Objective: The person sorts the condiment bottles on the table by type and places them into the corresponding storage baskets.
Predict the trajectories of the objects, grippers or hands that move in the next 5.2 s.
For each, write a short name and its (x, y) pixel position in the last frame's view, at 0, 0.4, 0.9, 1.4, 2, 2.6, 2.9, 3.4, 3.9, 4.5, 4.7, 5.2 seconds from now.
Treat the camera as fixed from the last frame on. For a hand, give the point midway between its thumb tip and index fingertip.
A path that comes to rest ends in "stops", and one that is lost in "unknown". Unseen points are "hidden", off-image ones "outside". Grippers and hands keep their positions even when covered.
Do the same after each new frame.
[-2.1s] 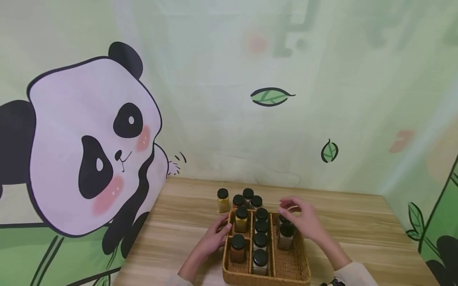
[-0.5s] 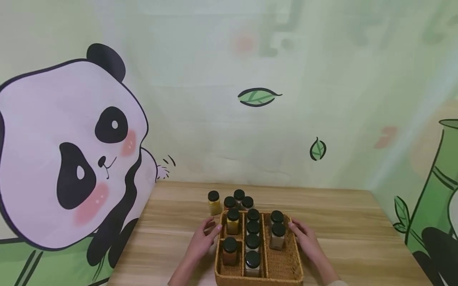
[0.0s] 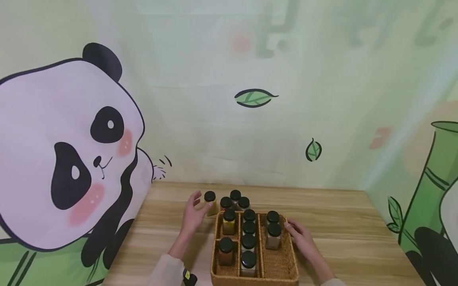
yellow spice jar with black lid: (210, 203) (210, 203) (209, 202) (208, 189) (222, 219) (227, 228) stops
left hand: (205, 192) (210, 190) (210, 189) (209, 178) (224, 206) (229, 217) (230, 220) (230, 222) (229, 222) (222, 208) (220, 199) (223, 197)

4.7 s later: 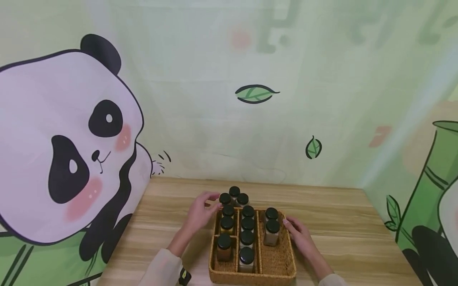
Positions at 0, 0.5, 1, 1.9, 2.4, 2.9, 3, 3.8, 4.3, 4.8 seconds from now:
red spice jar with black lid: (225, 202) (224, 201) (225, 201) (221, 202) (213, 208) (203, 197) (203, 196) (221, 238) (225, 256) (223, 261)
left hand: (219, 195) (222, 193) (224, 192) (221, 195) (214, 196) (204, 187) (204, 185) (223, 225) (226, 244) (224, 252)

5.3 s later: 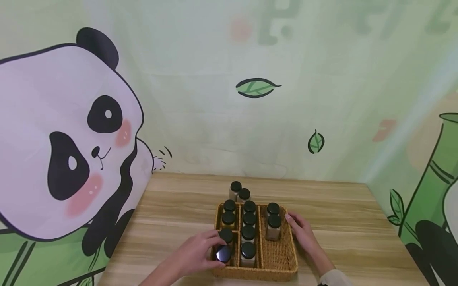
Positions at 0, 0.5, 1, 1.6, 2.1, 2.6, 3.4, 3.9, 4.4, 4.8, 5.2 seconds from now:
beige spice jar with black lid: (235, 191) (235, 191) (235, 191) (235, 191) (235, 191) (230, 194) (222, 187) (236, 184) (259, 203) (275, 227) (275, 239)
left hand: (224, 247) (223, 244) (228, 209) (232, 181) (236, 182) (230, 185) (223, 175) (235, 171) (259, 188) (274, 211) (274, 223)

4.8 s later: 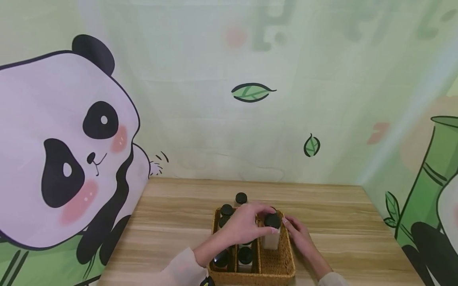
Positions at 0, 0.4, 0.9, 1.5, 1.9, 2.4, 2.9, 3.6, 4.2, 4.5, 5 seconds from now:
beige spice jar with black lid: (272, 231) (272, 243) stops
left hand: (271, 215) (271, 227) (273, 236) (272, 235) (272, 234) (271, 234) (269, 233) (247, 190) (239, 191) stops

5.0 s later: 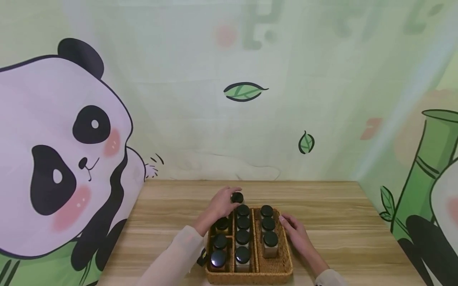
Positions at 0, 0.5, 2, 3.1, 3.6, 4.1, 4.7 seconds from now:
grey-white spice jar with black lid: (237, 199) (235, 200) (236, 186) (272, 240) (273, 257) stops
left hand: (238, 192) (236, 193) (235, 175) (270, 224) (271, 245) stops

